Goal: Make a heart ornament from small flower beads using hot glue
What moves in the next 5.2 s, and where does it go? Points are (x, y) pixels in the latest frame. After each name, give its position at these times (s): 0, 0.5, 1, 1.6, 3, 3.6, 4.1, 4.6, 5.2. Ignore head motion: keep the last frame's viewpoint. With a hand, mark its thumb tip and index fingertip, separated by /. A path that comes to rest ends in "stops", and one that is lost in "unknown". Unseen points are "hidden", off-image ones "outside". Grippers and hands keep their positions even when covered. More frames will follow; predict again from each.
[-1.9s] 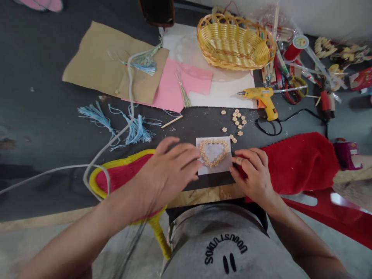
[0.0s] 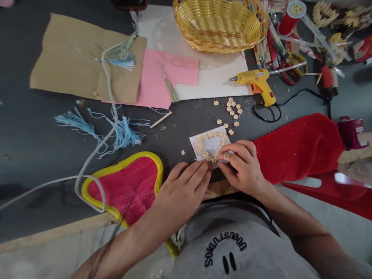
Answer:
left hand: (212, 188)/(211, 171) (210, 185)/(211, 170) (207, 183)/(211, 169) (208, 184)/(213, 168) (212, 180)/(215, 164) (198, 179)/(210, 168) (199, 180)/(209, 170) (209, 154)/(210, 149) (208, 153)/(207, 150)
right hand: (221, 162)/(219, 159) (218, 163)/(217, 157) (219, 156)/(219, 159) (232, 159)/(229, 158) (235, 165)/(229, 159) (216, 162)/(216, 159) (221, 163)/(220, 165) (226, 164)/(225, 160) (226, 165)/(227, 163)

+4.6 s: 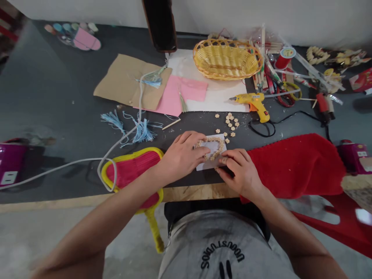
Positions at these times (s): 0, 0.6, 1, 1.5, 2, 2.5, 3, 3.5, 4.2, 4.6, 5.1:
left hand: (205, 156)/(207, 153) (205, 156)/(204, 153) (198, 158)/(202, 137) (197, 154)/(198, 143) (197, 153)/(200, 140) (196, 151)/(199, 143) (197, 151)/(198, 144) (196, 150)/(199, 146) (197, 162)/(202, 141) stops
right hand: (219, 168)/(219, 164) (219, 168)/(220, 168) (220, 165)/(220, 161) (200, 159)/(208, 155) (202, 156)/(207, 155) (203, 155)/(207, 156) (204, 153)/(208, 156) (203, 155)/(207, 155) (205, 157)/(209, 157) (204, 157)/(209, 155) (203, 155)/(206, 156)

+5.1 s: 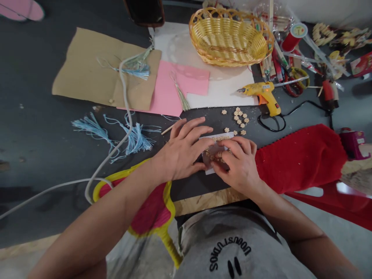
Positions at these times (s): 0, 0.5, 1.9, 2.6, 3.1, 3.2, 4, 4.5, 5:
small cream flower bead: hidden hidden (237, 165) (238, 167) (225, 161) (225, 160) (226, 160) (227, 160) hidden
left hand: (206, 165)/(212, 144) (205, 165)/(212, 144) (208, 162)/(211, 144) (220, 202)/(222, 182) (221, 200)/(222, 183) (221, 200)/(221, 183) (223, 200)/(220, 182) (222, 200)/(219, 182) (227, 202)/(223, 180)
right hand: (214, 159)/(218, 159) (212, 160)/(217, 157) (230, 168)/(231, 166) (234, 171)/(235, 170) (222, 166)/(220, 164) (222, 165)/(220, 164) (222, 165)/(222, 163) (225, 165)/(224, 164) (245, 171)/(242, 169)

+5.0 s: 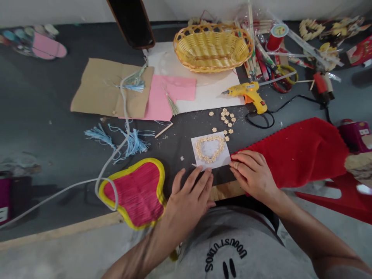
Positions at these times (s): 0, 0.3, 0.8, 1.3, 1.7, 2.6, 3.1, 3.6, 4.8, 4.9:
left hand: (217, 199)/(213, 178) (218, 199)/(216, 178) (206, 182)/(201, 162) (209, 183)/(204, 160) (211, 184)/(205, 160) (213, 184)/(212, 164) (214, 184)/(212, 164) (213, 187)/(211, 166) (212, 184)/(212, 165) (212, 184)/(212, 165)

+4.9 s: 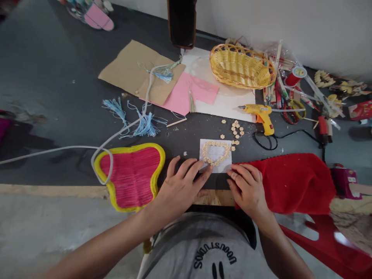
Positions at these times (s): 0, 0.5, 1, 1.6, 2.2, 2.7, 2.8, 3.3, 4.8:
right hand: (231, 180)/(226, 172) (232, 173)/(223, 165) (219, 161)/(214, 162) (222, 159)/(217, 158) (232, 154)/(223, 151) (232, 155)/(223, 153) (237, 158)/(228, 154) (239, 179)/(229, 173) (225, 175)/(216, 167)

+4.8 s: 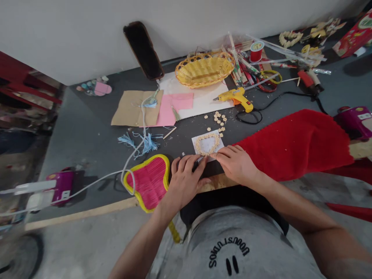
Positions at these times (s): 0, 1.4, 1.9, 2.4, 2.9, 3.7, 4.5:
left hand: (209, 178)/(207, 158) (201, 153)/(197, 128) (197, 150)/(196, 130) (198, 149)/(198, 130) stops
right hand: (220, 159)/(210, 155) (215, 161)/(216, 162) (212, 159)/(210, 157) (211, 156)/(210, 153) (200, 156)/(206, 153) (204, 154)/(207, 153) (205, 154)/(208, 152)

